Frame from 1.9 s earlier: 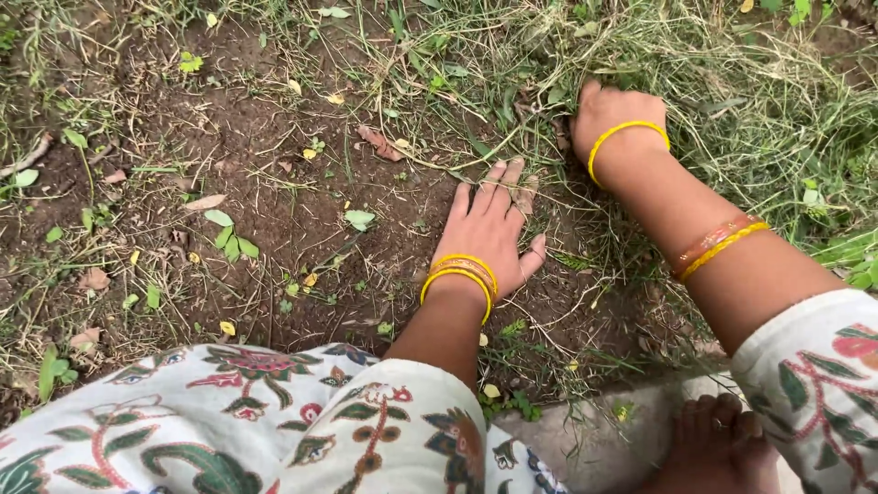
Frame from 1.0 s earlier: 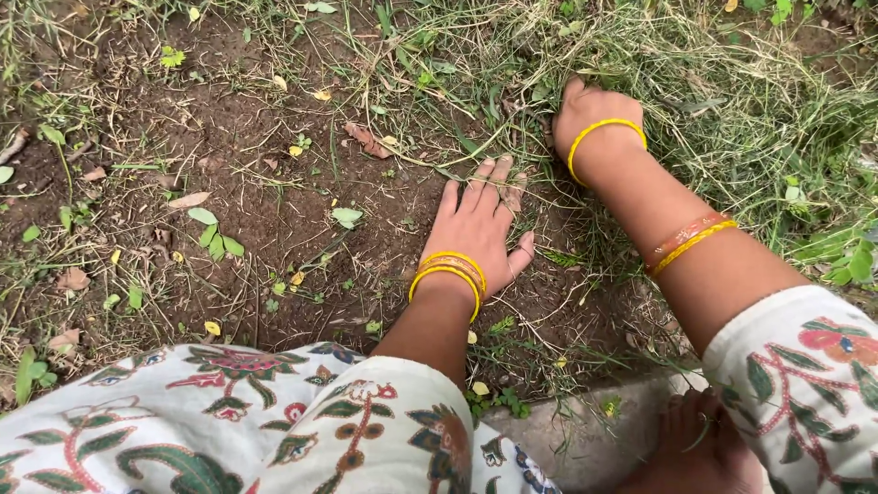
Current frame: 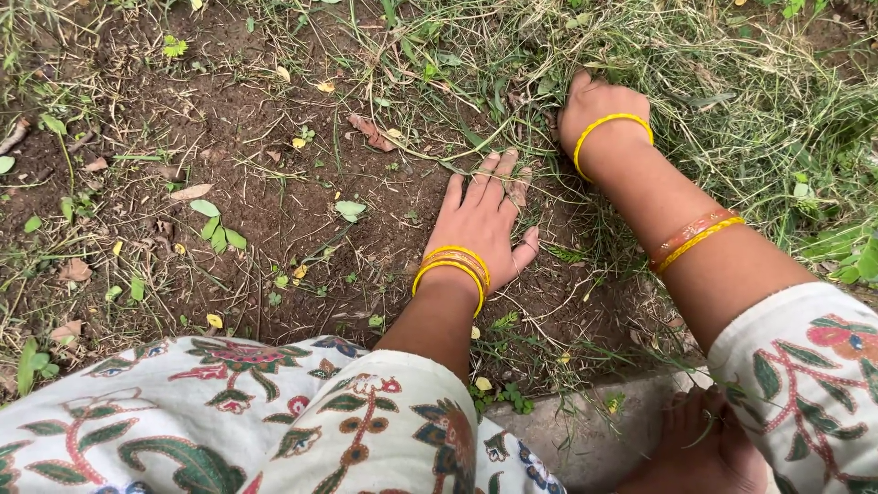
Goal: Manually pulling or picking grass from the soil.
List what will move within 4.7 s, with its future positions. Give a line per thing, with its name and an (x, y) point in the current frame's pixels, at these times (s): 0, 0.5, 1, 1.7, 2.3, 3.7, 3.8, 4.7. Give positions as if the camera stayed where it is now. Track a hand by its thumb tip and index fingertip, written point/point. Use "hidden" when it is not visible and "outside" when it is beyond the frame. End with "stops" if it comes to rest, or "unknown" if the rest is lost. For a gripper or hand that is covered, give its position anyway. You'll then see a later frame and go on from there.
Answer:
right hand: (562, 110)/(589, 92) (569, 108)/(590, 91) (570, 106)/(591, 90) (574, 103)/(592, 89) (579, 105)/(593, 88) (567, 107)/(591, 89) (564, 107)/(591, 88) (575, 101)/(590, 85)

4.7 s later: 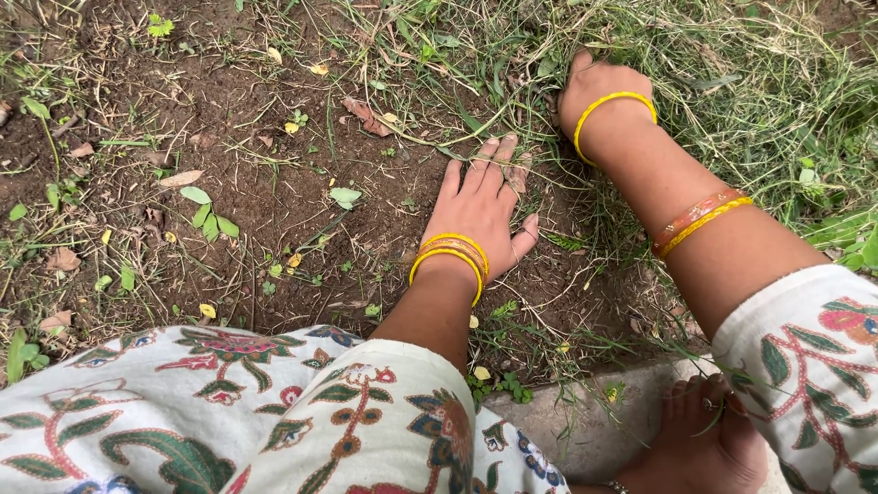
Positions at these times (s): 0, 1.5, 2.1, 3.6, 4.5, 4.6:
clump of green and dry grass: (615, 37) (606, 80) (604, 80) (644, 16) (673, 5) (651, 54)
left hand: (535, 221)/(520, 154) (539, 241)/(521, 178) (537, 241)/(520, 177) (545, 229)/(526, 175) (546, 227)/(530, 166) (545, 227)/(532, 171)
right hand: (574, 89)/(591, 72) (563, 122)/(574, 110) (556, 128)/(572, 120) (630, 75)/(633, 76) (632, 48)/(637, 60) (619, 89)/(634, 79)

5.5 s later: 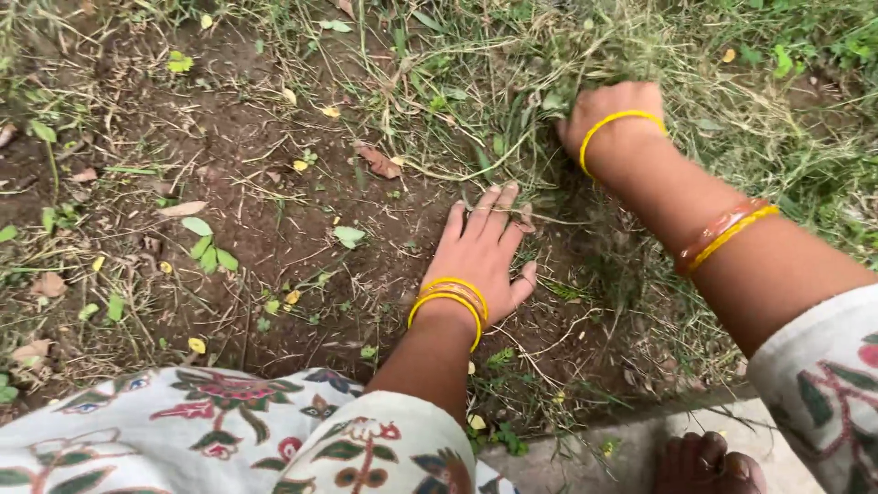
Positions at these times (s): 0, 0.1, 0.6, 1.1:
right hand: (555, 121)/(591, 121) (563, 115)/(598, 115) (591, 108)/(613, 105) (592, 114)/(613, 125)

